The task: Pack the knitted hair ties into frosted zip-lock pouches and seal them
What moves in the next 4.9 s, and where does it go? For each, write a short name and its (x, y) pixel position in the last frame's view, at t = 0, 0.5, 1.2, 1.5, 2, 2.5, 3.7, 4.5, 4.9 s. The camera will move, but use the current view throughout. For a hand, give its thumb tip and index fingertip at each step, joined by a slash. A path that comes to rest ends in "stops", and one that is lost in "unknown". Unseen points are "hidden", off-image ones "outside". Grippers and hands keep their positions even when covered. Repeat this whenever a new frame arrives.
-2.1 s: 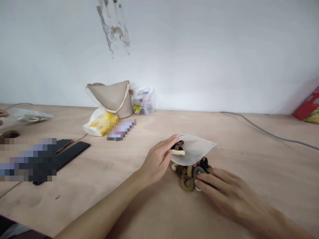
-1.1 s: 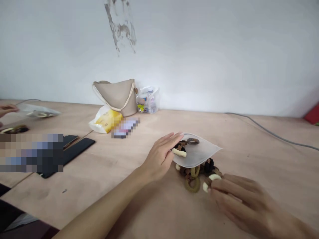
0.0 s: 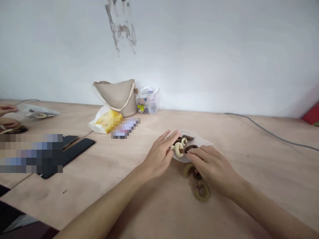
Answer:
frosted zip-lock pouch: (192, 145) (189, 146) (188, 146) (188, 147) (184, 146) (183, 145) (183, 146) (186, 145) (185, 148)
olive knitted hair tie: (201, 191) (201, 191) (201, 191) (204, 189) (176, 147) (176, 147) hidden hidden hidden
brown knitted hair tie: (197, 174) (197, 174) (197, 174) (197, 174) (197, 174) (197, 174) (197, 174) (192, 157) hidden
left hand: (169, 149)/(181, 133) (167, 147)/(179, 130) (166, 149)/(178, 131) (167, 149)/(178, 131) (164, 147)/(173, 128) stops
right hand: (195, 163)/(189, 164) (188, 186)/(186, 181) (209, 185)/(199, 182) (212, 204)/(198, 202) (209, 159)/(204, 157) (204, 161)/(198, 161) (210, 163)/(206, 164) (206, 178)/(192, 175) (230, 177)/(227, 168)

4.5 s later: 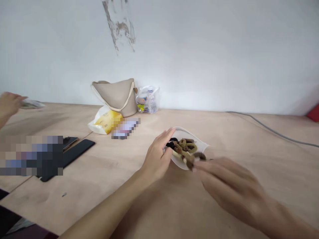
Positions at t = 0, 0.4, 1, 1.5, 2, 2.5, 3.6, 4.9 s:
frosted zip-lock pouch: (188, 147) (187, 150) (190, 150) (187, 152) (192, 151) (195, 152) (201, 152) (206, 160)
black knitted hair tie: (216, 166) (216, 166) (216, 166) (216, 166) (223, 161) hidden hidden hidden
dark brown knitted hair tie: hidden (226, 177) (212, 172) (188, 147) hidden hidden hidden hidden
left hand: (167, 149)/(175, 129) (167, 149)/(175, 129) (169, 151)/(177, 131) (168, 149)/(174, 130) (172, 152)/(179, 131) (176, 148)/(189, 133) (177, 130)/(177, 138) (168, 149)/(172, 154)
right hand: (210, 182)/(195, 179) (235, 179)/(231, 170) (221, 179)/(213, 175) (207, 152)/(204, 153) (220, 168)/(217, 166) (225, 159)/(222, 157) (227, 136)/(226, 141) (256, 176)/(244, 161)

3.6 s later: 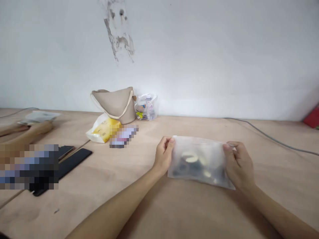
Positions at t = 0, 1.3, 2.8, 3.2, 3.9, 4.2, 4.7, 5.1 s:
frosted zip-lock pouch: (199, 161) (204, 171) (200, 198) (199, 200) (197, 201) stops
left hand: (174, 139)/(175, 147) (165, 160)/(169, 164) outside/(193, 173) outside/(183, 170) (184, 238)/(176, 171) (186, 237)/(176, 171) (184, 238)/(175, 170) (180, 235)/(172, 169)
right hand: (225, 144)/(224, 149) (256, 188)/(243, 171) (202, 230)/(209, 174) (207, 230)/(213, 174) (212, 229)/(217, 177) (212, 229)/(216, 176) (212, 224)/(216, 177) (214, 227)/(217, 178)

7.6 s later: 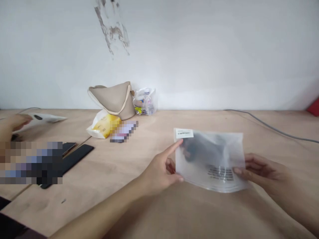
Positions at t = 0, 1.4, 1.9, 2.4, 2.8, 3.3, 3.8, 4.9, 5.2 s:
frosted zip-lock pouch: (210, 160) (197, 126) (191, 131) (199, 144) (203, 148) (200, 148) (200, 149) (201, 145) (198, 144)
left hand: (184, 183)/(179, 143) (178, 132)/(178, 138) (181, 134)/(182, 140) (185, 147)/(186, 154) (180, 149)/(174, 147) (187, 150)/(187, 149) (189, 149)/(188, 153) (183, 148)/(194, 144) (178, 145)/(189, 138)
right hand: (234, 169)/(231, 165) (213, 138)/(211, 140) (205, 145)/(194, 149) unknown

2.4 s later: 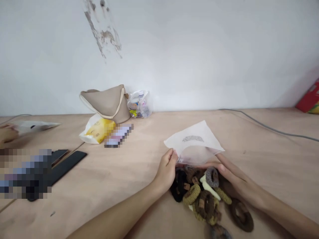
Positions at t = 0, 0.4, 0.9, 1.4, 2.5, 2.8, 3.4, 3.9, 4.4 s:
frosted zip-lock pouch: (193, 145) (197, 149) (194, 149) (195, 150) (195, 146) (192, 146) (187, 146) stops
grey knitted hair tie: hidden hidden hidden hidden hidden hidden (189, 155) (180, 151) (180, 151)
grey knitted hair tie: hidden (169, 178) (169, 178) (169, 178) (169, 178) (169, 178) (169, 178) (179, 176) (188, 174)
left hand: (180, 150)/(181, 156) (174, 152)/(169, 150) (181, 152)/(182, 151) (184, 151)/(183, 155) (177, 150)/(189, 145) (173, 148)/(183, 140) (170, 147)/(179, 136) stops

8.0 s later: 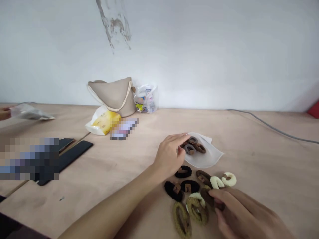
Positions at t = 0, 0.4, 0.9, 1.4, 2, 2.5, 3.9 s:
brown knitted hair tie: (203, 177) (202, 176) (196, 148) hidden hidden hidden hidden
olive knitted hair tie: (197, 210) (197, 210) (197, 210) (190, 171) (186, 144) stops
olive knitted hair tie: (236, 201) (236, 201) (236, 201) (236, 201) (236, 201) (230, 170) (201, 146)

